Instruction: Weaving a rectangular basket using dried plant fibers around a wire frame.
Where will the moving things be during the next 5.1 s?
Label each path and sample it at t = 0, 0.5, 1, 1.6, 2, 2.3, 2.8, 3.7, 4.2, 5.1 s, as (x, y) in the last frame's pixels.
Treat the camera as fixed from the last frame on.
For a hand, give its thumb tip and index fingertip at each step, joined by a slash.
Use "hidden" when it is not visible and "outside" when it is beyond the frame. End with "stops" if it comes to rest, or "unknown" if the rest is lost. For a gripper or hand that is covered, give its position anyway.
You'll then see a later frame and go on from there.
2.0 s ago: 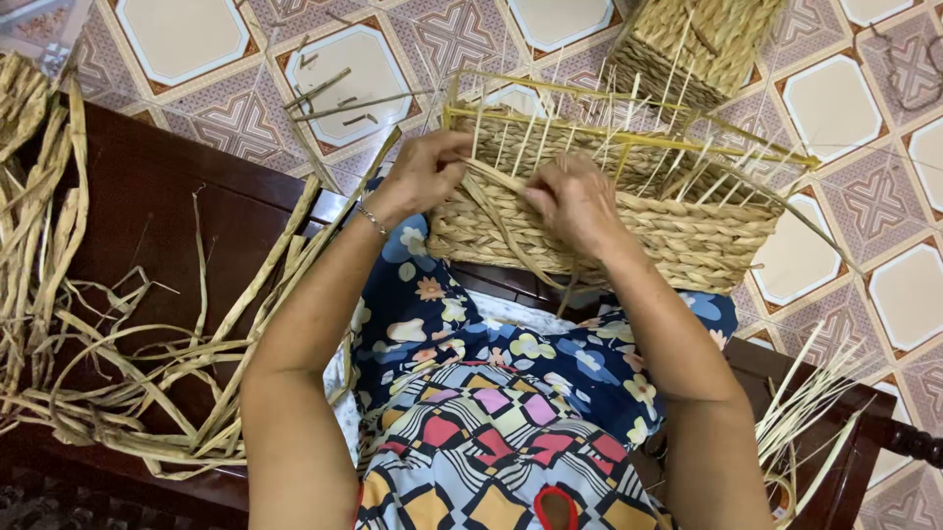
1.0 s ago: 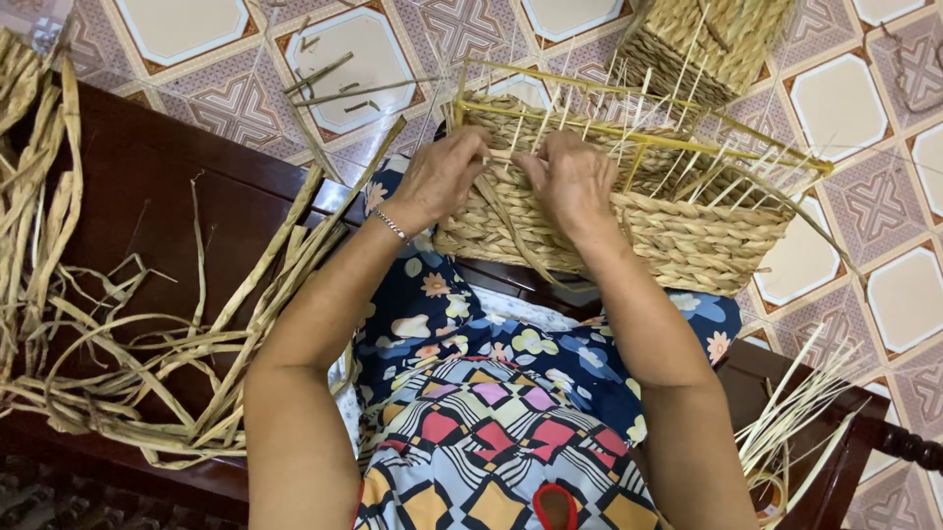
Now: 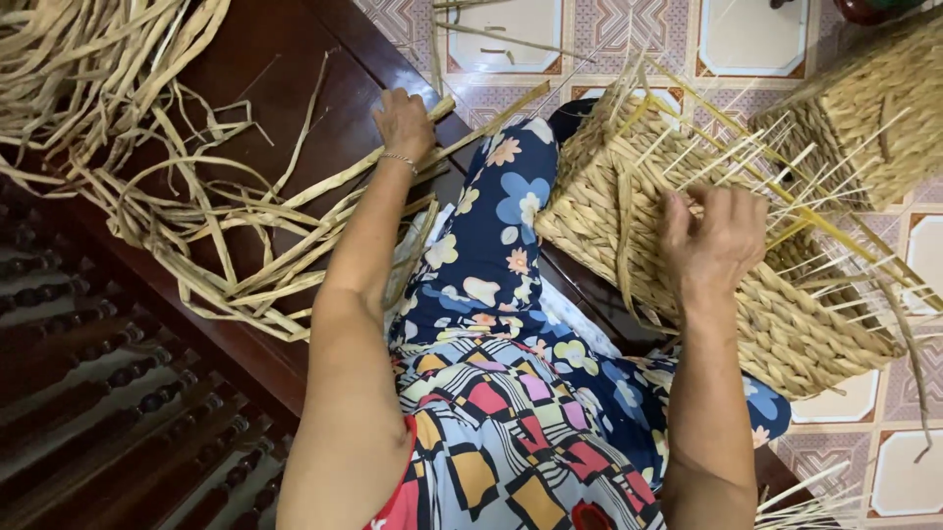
rectangular woven basket with wire frame: (719, 243) (773, 251) (773, 251) (773, 251) (773, 251) (773, 251) (777, 241) (788, 253) stops
long flat dried fiber strand: (332, 183) (461, 205) (642, 263) (823, 274) (830, 309) (872, 348) (725, 210) (830, 289) (782, 309) (704, 287)
left hand: (424, 122)/(416, 110) (625, 197)/(626, 197) (823, 244)/(783, 262) (820, 299)/(785, 314) (707, 319)/(674, 332) (634, 293)/(609, 298) (685, 128)/(690, 111) (688, 158)/(694, 144) (693, 142)/(696, 139) (696, 197)/(688, 179)
right hand: (671, 193)/(694, 200) (668, 188)/(661, 166) (907, 245)/(838, 219) outside outside outside unknown

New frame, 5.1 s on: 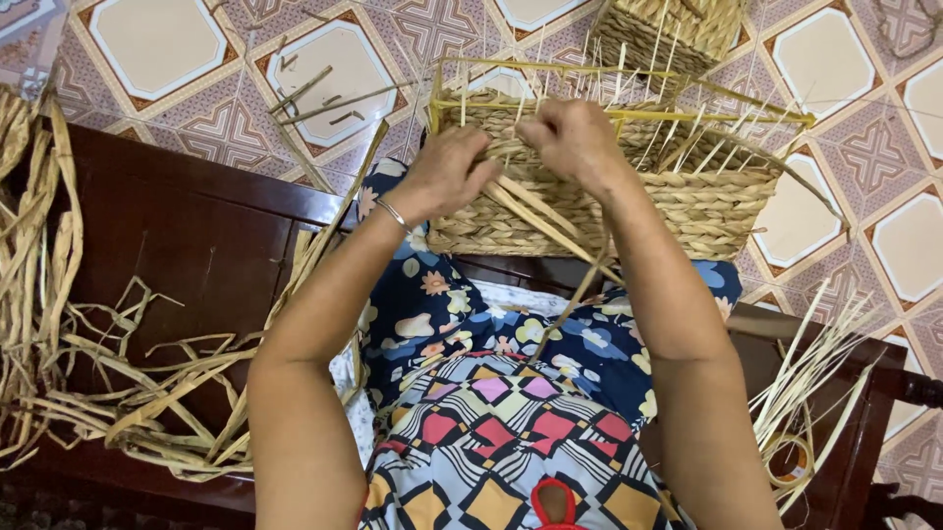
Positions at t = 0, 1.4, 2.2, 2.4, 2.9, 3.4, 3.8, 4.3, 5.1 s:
long flat dried fiber strand: (563, 236) (557, 249) (643, 192) (564, 159) (647, 193) (656, 198) (666, 216) (603, 232) (551, 190)
left hand: (494, 175)/(479, 165) (478, 146)/(487, 132) (504, 199)/(501, 173) (501, 172)/(496, 154) (492, 158)/(486, 156) (502, 148)/(508, 114) (496, 165)/(508, 156) (526, 174)/(512, 163) (517, 149)/(515, 134)
right hand: (522, 128)/(531, 141) (566, 172)/(591, 168) (522, 148)/(537, 150) (541, 141)/(557, 159) (510, 159)/(545, 160) (520, 199)/(556, 181) (549, 195)/(556, 189) (574, 144)/(575, 146) (550, 175)/(571, 179)

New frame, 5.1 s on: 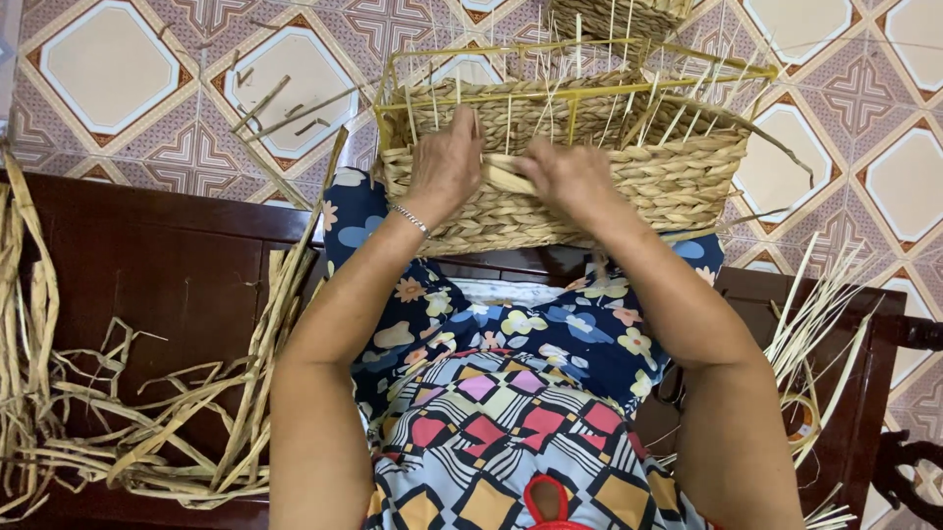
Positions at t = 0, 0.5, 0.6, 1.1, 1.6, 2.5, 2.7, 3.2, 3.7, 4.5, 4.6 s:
long flat dried fiber strand: (519, 181) (572, 207) (541, 190) (651, 175) (536, 148) (609, 166) (611, 168) (549, 179) (550, 179) (605, 195) (608, 192)
left hand: (479, 144)/(474, 130) (481, 150)/(492, 126) (488, 145)/(493, 136) (485, 175)/(494, 168) (510, 161)/(501, 149) (503, 144)/(515, 122) (518, 136)/(514, 132) (525, 189)/(515, 168) (521, 171)/(515, 156) (521, 141)/(521, 106) (521, 140)/(522, 126)
right hand: (514, 166)/(537, 167) (622, 168)/(607, 149) (562, 184)/(570, 171) (512, 135)/(527, 135) (531, 143)/(547, 139) (611, 158)/(638, 162) (539, 201)/(557, 180) (554, 130)/(554, 128) (535, 153)/(564, 140) (616, 174)/(620, 172) (632, 174)/(634, 178)

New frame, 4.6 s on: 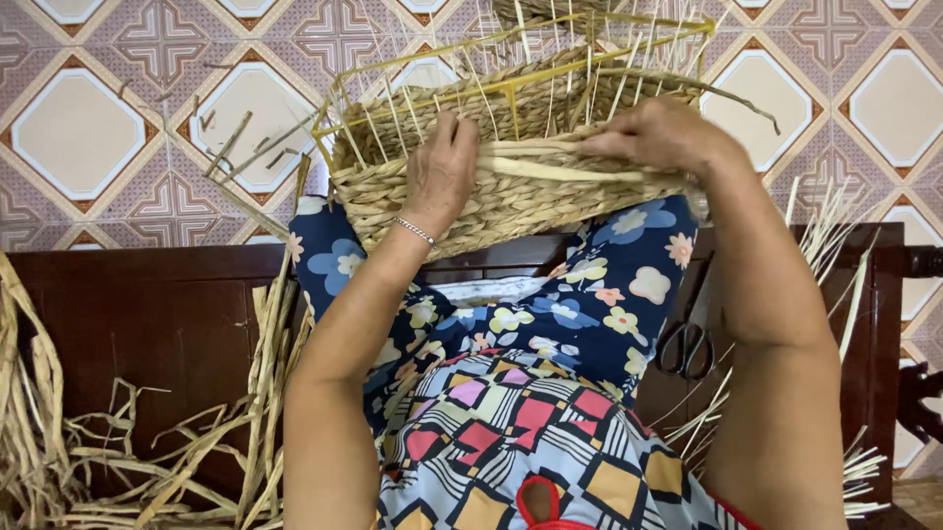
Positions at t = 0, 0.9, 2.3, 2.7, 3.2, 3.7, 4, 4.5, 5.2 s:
rectangular woven basket with wire frame: (513, 144) (503, 151) (504, 143) (507, 142) (502, 142) (497, 151) stops
long flat dried fiber strand: (567, 175) (580, 177) (516, 131) (530, 141) (541, 144) (549, 179) (561, 182) (560, 173) (525, 177)
left hand: (471, 140)/(468, 126) (465, 145)/(470, 139) (481, 147)/(475, 147) (480, 130)/(472, 98) (491, 153)/(500, 136) (486, 129)/(469, 114) (492, 146)/(488, 139) (481, 163)/(488, 154) (298, 126)/(293, 117)
right hand: (590, 153)/(596, 155) (759, 104)/(755, 73) (497, 139)/(523, 124) (525, 149)/(545, 135) (550, 123)/(553, 123) (510, 128)/(508, 132) (501, 120)/(489, 107) (510, 112)/(501, 101) (509, 96)/(503, 116)

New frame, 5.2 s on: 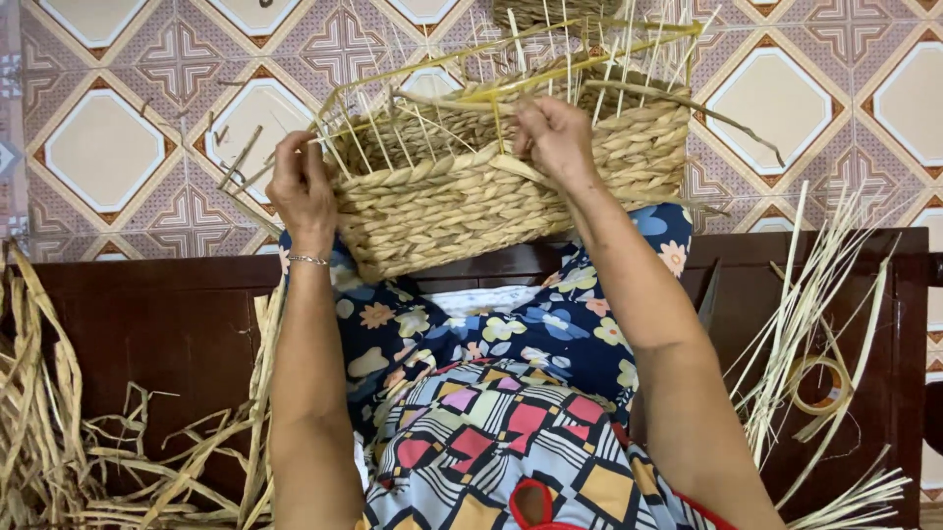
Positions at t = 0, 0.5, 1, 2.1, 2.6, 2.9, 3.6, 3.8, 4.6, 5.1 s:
rectangular woven basket with wire frame: (504, 156) (462, 173) (487, 165) (478, 165) (491, 164) (487, 162) (487, 158) (484, 160) stops
long flat dried fiber strand: (530, 174) (530, 174) (530, 174) (570, 239) (566, 165) (601, 148) (585, 170) (585, 174) (593, 175) (605, 214)
left hand: (312, 139)/(308, 130) (264, 139)/(259, 128) (300, 128)/(299, 117) (510, 161)/(499, 165) (509, 199)/(505, 177) (519, 166)/(518, 133) (513, 152)/(513, 116) (521, 157)/(521, 148) (532, 174)/(536, 160) (542, 201)/(540, 182)
right hand: (518, 103)/(513, 124) (471, 154)/(471, 153) (533, 166)/(520, 168) (554, 246)/(561, 228) (557, 139)/(564, 139) (588, 139)/(593, 136) (541, 190)/(561, 172) (550, 199)/(555, 179) (558, 197)/(557, 187) (542, 175)/(557, 162)

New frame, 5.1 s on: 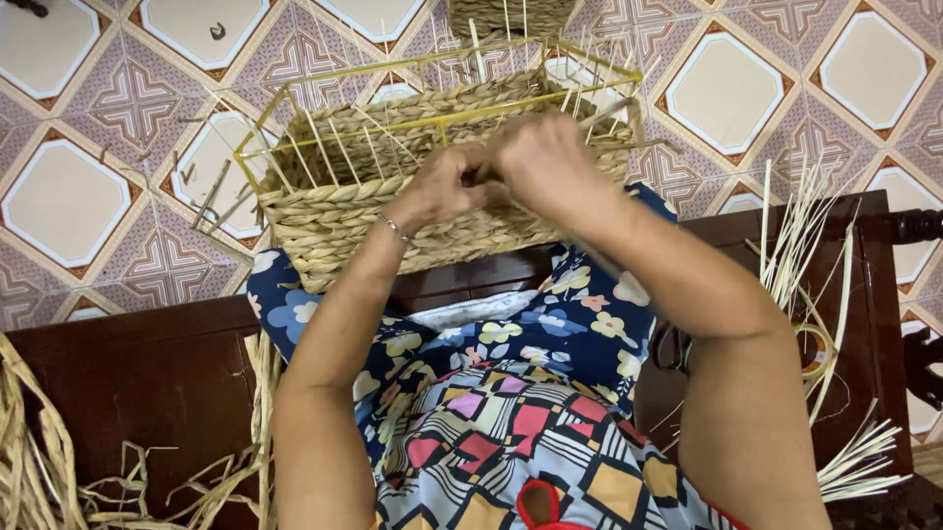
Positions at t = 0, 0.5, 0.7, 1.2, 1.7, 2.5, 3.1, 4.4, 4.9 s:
long flat dried fiber strand: (532, 203) (553, 240) (559, 235) (569, 236) (523, 173) (527, 182) hidden hidden hidden
left hand: (505, 198)/(501, 179) (517, 179)/(512, 143) (499, 163)/(498, 156) (489, 176)/(484, 174) (492, 178)/(487, 163) (493, 152)/(485, 149) (504, 160)/(494, 150) (512, 147)/(500, 147) (518, 158)/(522, 141)
right hand: (498, 171)/(511, 157) (526, 160)/(542, 158) (521, 158)/(543, 157) (501, 224)/(500, 215) (513, 190)/(528, 148) (529, 177)/(548, 184) (548, 206)/(559, 196) (541, 154)/(562, 144) (545, 200)/(563, 184)

